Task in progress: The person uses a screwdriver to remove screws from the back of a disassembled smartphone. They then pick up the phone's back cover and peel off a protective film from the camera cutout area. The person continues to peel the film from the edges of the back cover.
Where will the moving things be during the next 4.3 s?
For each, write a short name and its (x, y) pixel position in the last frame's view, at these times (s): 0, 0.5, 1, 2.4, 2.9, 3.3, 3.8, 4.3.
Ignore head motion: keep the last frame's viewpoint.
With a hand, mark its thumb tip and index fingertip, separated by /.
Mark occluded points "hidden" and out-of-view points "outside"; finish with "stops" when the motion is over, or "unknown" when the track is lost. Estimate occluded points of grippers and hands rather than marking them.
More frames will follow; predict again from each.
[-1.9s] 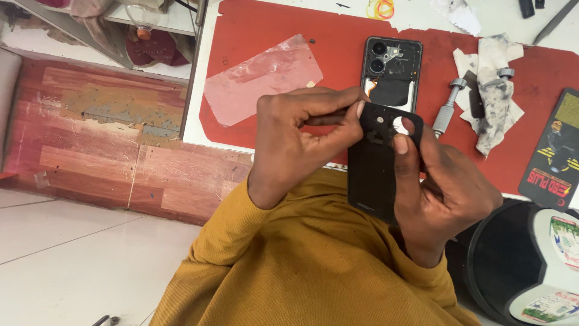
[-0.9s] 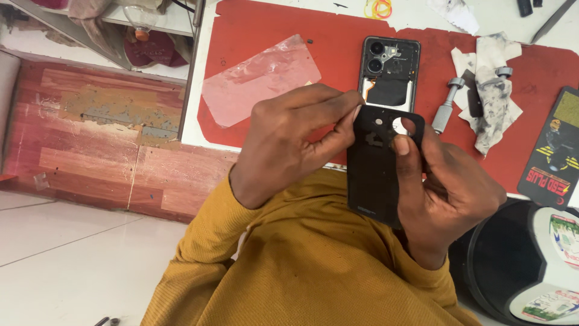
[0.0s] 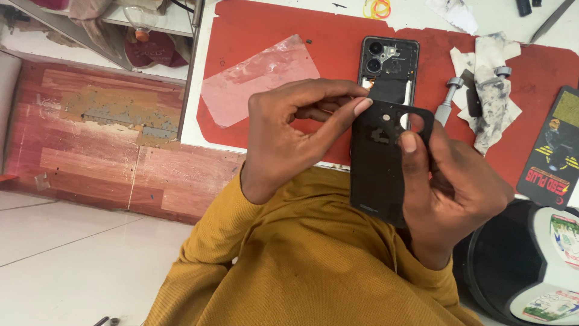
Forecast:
dark phone back cover: (389, 163) (384, 163) (386, 162) (384, 162) (379, 163) (377, 162) (369, 141) (368, 137)
left hand: (360, 104)/(361, 85) (358, 109)/(360, 89) (357, 100)/(363, 86) (352, 107)/(365, 96) (350, 107)/(360, 91) (347, 102)/(364, 92) (350, 82)/(356, 67) (343, 80)/(354, 65)
right hand: (412, 128)/(428, 113) (403, 130)/(423, 117) (411, 131)/(428, 115) (410, 130)/(427, 115) (404, 134)/(420, 123) (405, 135)/(421, 119) (395, 108)/(408, 92) (397, 106)/(409, 89)

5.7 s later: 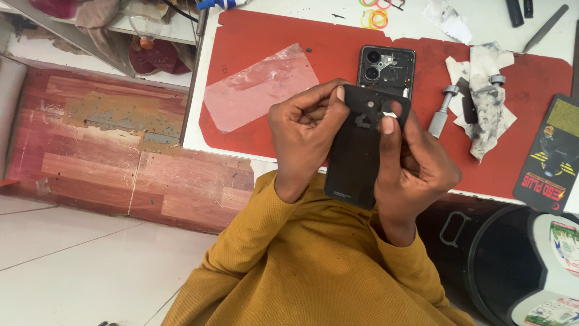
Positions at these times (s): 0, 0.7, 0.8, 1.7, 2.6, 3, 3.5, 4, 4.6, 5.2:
dark phone back cover: (364, 147) (371, 148) (376, 149) (356, 175) (374, 162) (369, 145) (403, 132) (410, 139) (431, 134) (418, 145)
left hand: (342, 94)/(348, 80) (331, 97)/(335, 85) (334, 98)/(337, 82) (352, 130)/(348, 107) (331, 149)/(335, 122) (346, 112)/(355, 116) (352, 139)/(355, 132) (350, 139)/(351, 122) (345, 125)/(356, 116) (359, 136)/(357, 123)
right hand: (389, 117)/(401, 101) (403, 127)/(416, 110) (411, 127)/(421, 112) (376, 144)/(386, 122) (397, 122)/(395, 104) (398, 126)/(401, 105) (425, 120)/(449, 104) (432, 140)/(458, 129) (455, 142)/(486, 131) (447, 154)/(487, 143)

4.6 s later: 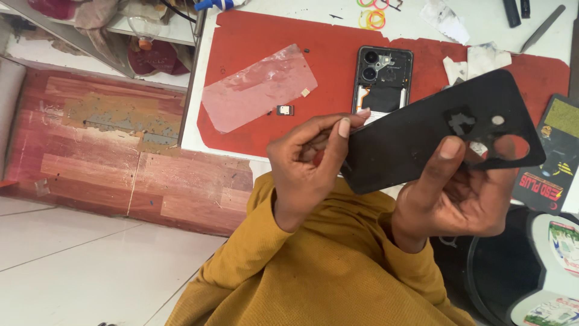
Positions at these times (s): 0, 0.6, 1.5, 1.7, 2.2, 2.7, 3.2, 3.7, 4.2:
dark phone back cover: (432, 136) (419, 146) (428, 151) (425, 148) (370, 150) (348, 130) (347, 128) (347, 131) (345, 139)
left hand: (345, 126)/(356, 117) (359, 137)/(357, 125) (369, 127)/(366, 111) (365, 120)/(361, 107) (357, 132)/(374, 114) (355, 97)/(353, 85) (357, 111)/(357, 97) (342, 96)/(344, 87) (320, 100)/(321, 103)
right hand: (457, 143)/(488, 133) (448, 155)/(489, 145) (455, 166)/(494, 159) (447, 159)/(476, 156) (406, 168)/(396, 149) (372, 142)/(363, 122) (368, 146)/(359, 123) (361, 149)/(364, 126) (376, 155)/(368, 135)

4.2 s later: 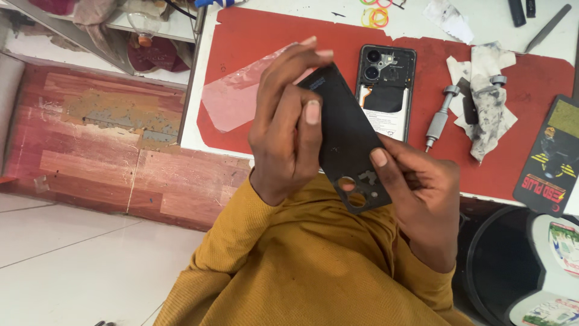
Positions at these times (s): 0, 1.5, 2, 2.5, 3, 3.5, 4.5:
dark phone back cover: (346, 138) (403, 150) (402, 150) (400, 145) (401, 140) stops
left hand: (321, 98)/(322, 101) (349, 129)/(355, 112) (356, 130)/(363, 119) (352, 124)/(359, 113) (355, 120)/(357, 112) (353, 125)/(356, 110) (356, 119)/(360, 112)
right hand: (377, 154)/(369, 135) (455, 120)/(456, 109) (453, 122)/(458, 106) (449, 110)/(456, 96) (450, 107)/(459, 92) (447, 109)/(456, 96) (449, 111)/(466, 94)

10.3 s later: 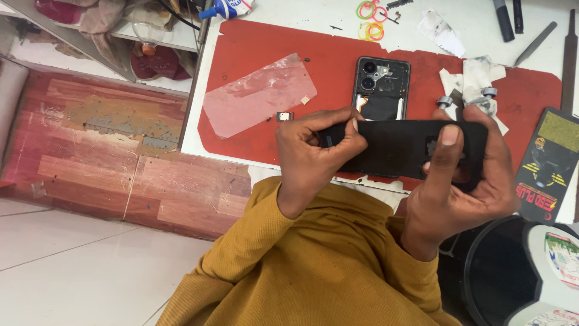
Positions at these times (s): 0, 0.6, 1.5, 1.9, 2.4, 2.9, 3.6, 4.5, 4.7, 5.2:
dark phone back cover: (403, 150) (407, 148) (399, 146) (401, 145) (393, 147) (406, 174) (389, 157) (394, 169) (398, 170) (394, 178)
left hand: (355, 125)/(357, 113) (356, 124)/(359, 116) (350, 129)/(357, 119) (350, 124)/(351, 116) (344, 126)/(346, 111) (344, 138)/(349, 118) (340, 153)/(339, 137) (327, 152)/(321, 139) (334, 162)/(324, 154) (359, 161)/(333, 174)
right hand: (449, 124)/(468, 112) (455, 121)/(473, 109) (451, 115)/(467, 103) (449, 116)/(462, 105) (439, 121)/(455, 109) (414, 224)/(445, 239) (468, 234)/(475, 190) (429, 186)/(431, 160) (447, 196)/(437, 165) (441, 210)/(427, 170)

